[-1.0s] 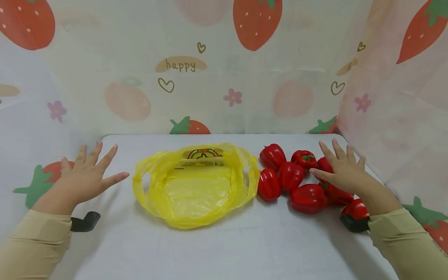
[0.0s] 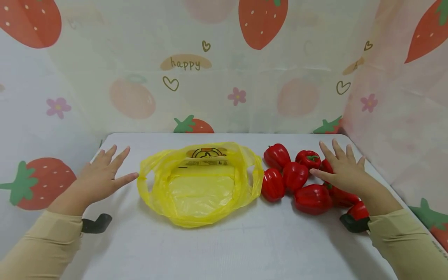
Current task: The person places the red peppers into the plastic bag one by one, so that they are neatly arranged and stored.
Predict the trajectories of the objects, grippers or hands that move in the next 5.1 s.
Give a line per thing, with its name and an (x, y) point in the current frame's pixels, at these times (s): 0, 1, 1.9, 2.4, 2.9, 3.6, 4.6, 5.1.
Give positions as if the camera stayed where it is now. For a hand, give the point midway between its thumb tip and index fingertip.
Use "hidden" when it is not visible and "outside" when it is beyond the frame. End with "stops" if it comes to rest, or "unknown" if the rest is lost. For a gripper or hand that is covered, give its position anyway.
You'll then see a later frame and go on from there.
red bell pepper: (360, 212) (360, 212) (360, 212) (360, 212) (360, 212) (360, 212) (368, 216) (367, 214)
left hand: (137, 160) (145, 163) (147, 176) (147, 174) (151, 171) (154, 172) stops

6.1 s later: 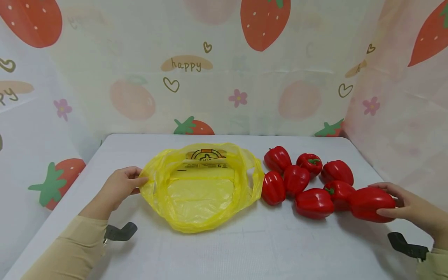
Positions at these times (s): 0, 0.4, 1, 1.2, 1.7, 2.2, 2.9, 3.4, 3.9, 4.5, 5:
red bell pepper: (372, 205) (357, 188) (331, 168) (320, 165) (302, 159) (275, 153) (229, 153) (199, 157) (188, 160) (185, 165) (183, 166)
right hand: (359, 195) (348, 181) (321, 164) (312, 161) (295, 155) (270, 149) (226, 150) (198, 153) (187, 156) (186, 158) (184, 160)

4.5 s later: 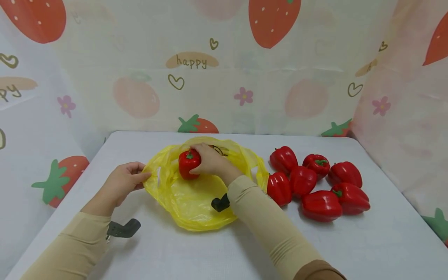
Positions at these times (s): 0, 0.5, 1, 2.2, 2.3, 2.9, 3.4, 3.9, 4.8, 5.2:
right hand: (190, 158) (189, 159) (189, 158) (191, 156) (192, 154) (216, 140) (253, 135) (287, 137) (334, 154) (344, 167)

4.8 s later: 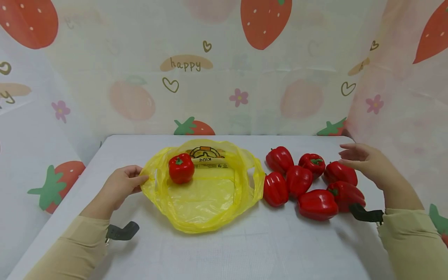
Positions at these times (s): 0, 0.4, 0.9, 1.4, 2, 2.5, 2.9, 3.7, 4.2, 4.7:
red bell pepper: (346, 196) (346, 196) (346, 196) (346, 196) (346, 197) (348, 196) (350, 191) (336, 169) (313, 156) (288, 149)
right hand: (329, 153) (339, 165) (338, 181) (334, 188) (332, 192) (335, 190) (338, 186) (328, 165) (307, 153) (283, 146)

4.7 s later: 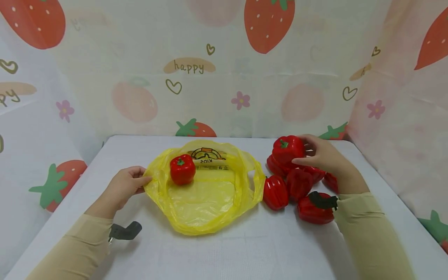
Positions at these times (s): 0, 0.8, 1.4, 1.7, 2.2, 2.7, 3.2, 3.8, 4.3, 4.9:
red bell pepper: (289, 151) (242, 149) (218, 152) (213, 154) (210, 160) (208, 163) stops
right hand: (284, 149) (241, 147) (221, 150) (216, 153) (213, 158) (211, 162) (212, 164) (211, 164) (213, 161) (219, 153)

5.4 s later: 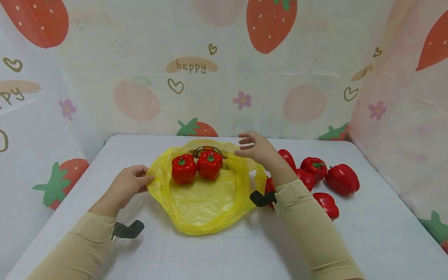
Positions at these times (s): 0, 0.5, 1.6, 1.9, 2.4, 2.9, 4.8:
right hand: (233, 144) (257, 137) (330, 147) (338, 153) (337, 163) (334, 170) unknown

